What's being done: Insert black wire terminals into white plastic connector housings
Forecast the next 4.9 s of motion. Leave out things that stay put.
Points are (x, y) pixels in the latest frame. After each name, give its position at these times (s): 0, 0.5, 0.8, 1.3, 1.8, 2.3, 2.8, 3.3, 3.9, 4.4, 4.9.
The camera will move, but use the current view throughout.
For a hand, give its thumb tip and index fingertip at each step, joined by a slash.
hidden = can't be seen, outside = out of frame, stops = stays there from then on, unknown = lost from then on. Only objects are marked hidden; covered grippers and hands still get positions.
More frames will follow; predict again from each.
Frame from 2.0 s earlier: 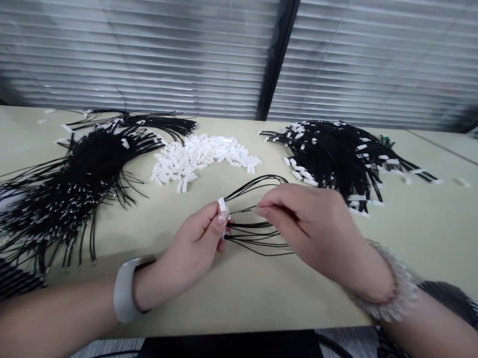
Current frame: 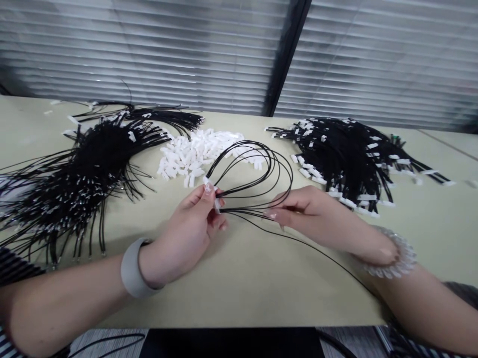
looped black wire harness with white connectors: (250, 185) (266, 191) (274, 196) (271, 192) (273, 211) (270, 213) (268, 215) (269, 221) (263, 233) (257, 202) (256, 201)
left hand: (217, 187)/(219, 197) (224, 194)/(227, 200) (228, 196)/(232, 203) (230, 195)/(233, 204) (237, 204)/(241, 219) (238, 205)/(241, 221) (239, 207)/(240, 224) (241, 209)/(242, 230) (246, 216)/(242, 237) (231, 200)/(233, 218) (232, 201)/(233, 217)
right hand: (267, 216)/(265, 224) (282, 203)/(276, 206) (301, 190)/(293, 183) (407, 139)/(400, 104) (296, 199)/(292, 204) (292, 198)/(289, 205) (296, 202)/(281, 206) (291, 203)/(289, 211) (268, 216)/(261, 226) (272, 233)/(281, 240) (272, 224)/(286, 232)

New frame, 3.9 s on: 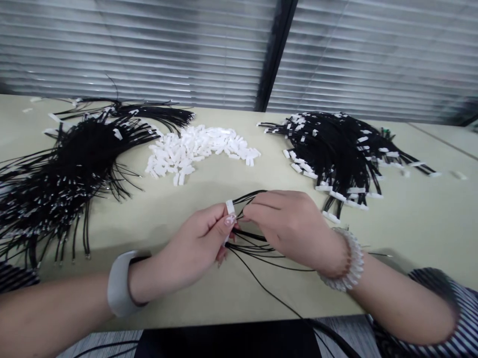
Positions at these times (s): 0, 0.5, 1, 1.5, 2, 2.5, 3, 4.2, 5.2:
looped black wire harness with white connectors: (252, 229) (246, 198) (245, 197) (239, 192) (250, 209) (250, 216) (250, 219) (250, 219) (238, 183)
left hand: (235, 213)/(231, 234) (219, 197)/(222, 215) (220, 197)/(222, 214) (215, 195)/(218, 211) (226, 205)/(228, 220) (230, 212)/(229, 229) (232, 215)/(232, 230) (231, 213)/(232, 228) (206, 184)/(209, 199)
right hand: (256, 211)/(251, 222) (261, 228)/(271, 235) (262, 220)/(276, 228) (370, 130)/(353, 108) (260, 202)/(254, 208) (252, 206)/(256, 219) (250, 209)/(259, 224) (247, 205)/(261, 223) (269, 215)/(277, 226)

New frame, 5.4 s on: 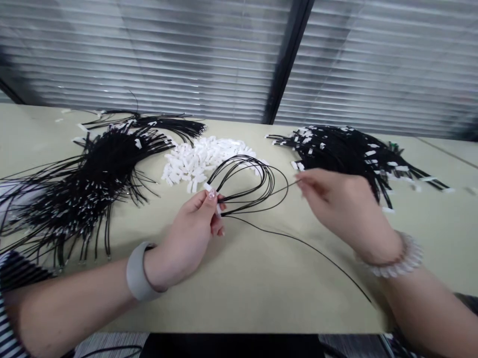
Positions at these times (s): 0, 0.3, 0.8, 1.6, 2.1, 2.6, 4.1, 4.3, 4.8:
looped black wire harness with white connectors: (246, 189) (254, 195) (262, 216) (262, 220) (263, 223) (264, 227) (259, 232) (259, 221) (252, 199)
left hand: (218, 191)/(222, 205) (224, 196)/(227, 210) (236, 209)/(239, 223) (238, 209)/(240, 226) (239, 209)/(240, 228) (240, 210)/(242, 230) (244, 211)/(244, 225) (240, 206)/(240, 219) (223, 195)/(229, 206)
right hand: (299, 188)/(294, 181) (360, 151)/(358, 123) (277, 208)/(273, 215) (278, 210)/(272, 214) (279, 212)/(271, 218) (274, 214)/(269, 218) (255, 215)/(252, 222) (276, 207)/(274, 209) (340, 196)/(329, 192)

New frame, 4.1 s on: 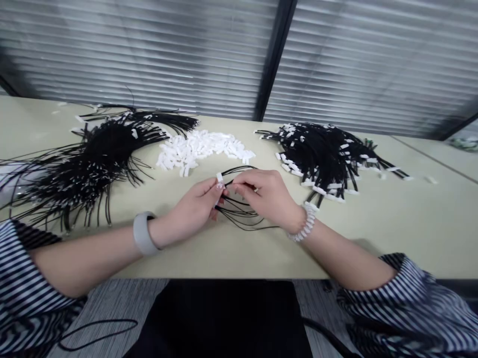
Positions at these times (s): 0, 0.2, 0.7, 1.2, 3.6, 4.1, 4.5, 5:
looped black wire harness with white connectors: (239, 201) (238, 190) (234, 175) (225, 176) hidden hidden hidden hidden
black wire bundle with white connector: hidden hidden hidden hidden hidden (98, 86) (83, 82) (177, 44)
left hand: (226, 183)/(228, 197) (223, 179)/(223, 191) (210, 172)/(216, 183) (208, 170)/(214, 181) (181, 123)/(180, 121) (76, 39)/(68, 40) outside/(46, 18) unknown
right hand: (235, 186)/(233, 193) (250, 175)/(250, 181) (300, 168)/(295, 168) (224, 152)/(223, 151) unknown

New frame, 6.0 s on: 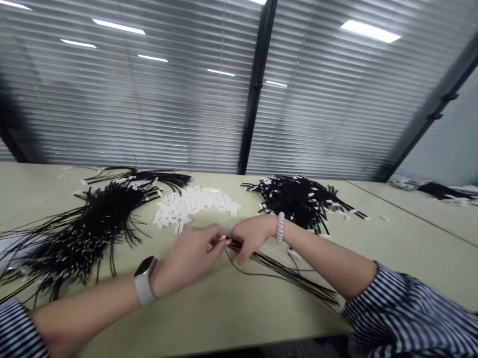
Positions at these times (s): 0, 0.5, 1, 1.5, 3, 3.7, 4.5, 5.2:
black wire bundle with white connector: (273, 265) (248, 251) (242, 247) (235, 247) (243, 262) (242, 256) (238, 248) (237, 249)
white plastic connector housing: hidden hidden (219, 219) (212, 227) hidden hidden hidden hidden
white plastic connector housing: hidden hidden hidden hidden hidden (202, 218) (219, 230) (215, 234)
left hand: (226, 241)/(224, 245) (219, 241)/(217, 245) (216, 233)/(216, 236) (209, 227)/(215, 235) (225, 261)/(227, 266) (223, 256)/(224, 260) (219, 242)/(218, 246) (220, 245)/(220, 248)
right hand: (242, 268)/(247, 255) (215, 210)/(217, 207) (217, 214)/(213, 217) (214, 223)/(214, 225) (197, 214)/(190, 213) (204, 220)/(207, 219) (218, 233)/(215, 225) (215, 234)/(213, 231)

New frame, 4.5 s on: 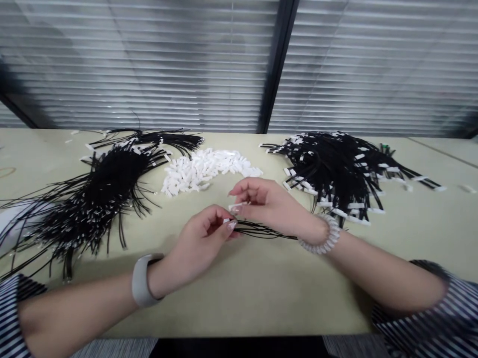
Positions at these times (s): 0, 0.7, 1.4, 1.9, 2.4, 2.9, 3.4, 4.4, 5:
black wire bundle with white connector: (261, 230) (259, 230) (274, 235) (269, 226) (274, 231) (270, 236) (270, 241) (262, 231) (252, 229)
white plastic connector housing: (236, 206) (231, 212) (224, 211) (220, 202) (223, 205) (225, 209) (226, 212) (222, 206) (228, 210)
left hand: (236, 221)/(235, 225) (238, 225)/(237, 227) (232, 219)/(230, 227) (228, 208)/(227, 220) (227, 214)/(230, 222) (229, 219)/(234, 227) (233, 220)/(238, 230) (231, 214)/(233, 225) (236, 219)/(239, 228)
right hand: (235, 211)/(230, 200) (230, 214)/(227, 209) (246, 221)/(257, 230) (275, 178)/(269, 184) (271, 163)/(266, 154) (250, 197)/(249, 203) (250, 204)/(245, 207) (255, 221)/(267, 233) (251, 224)/(258, 237)

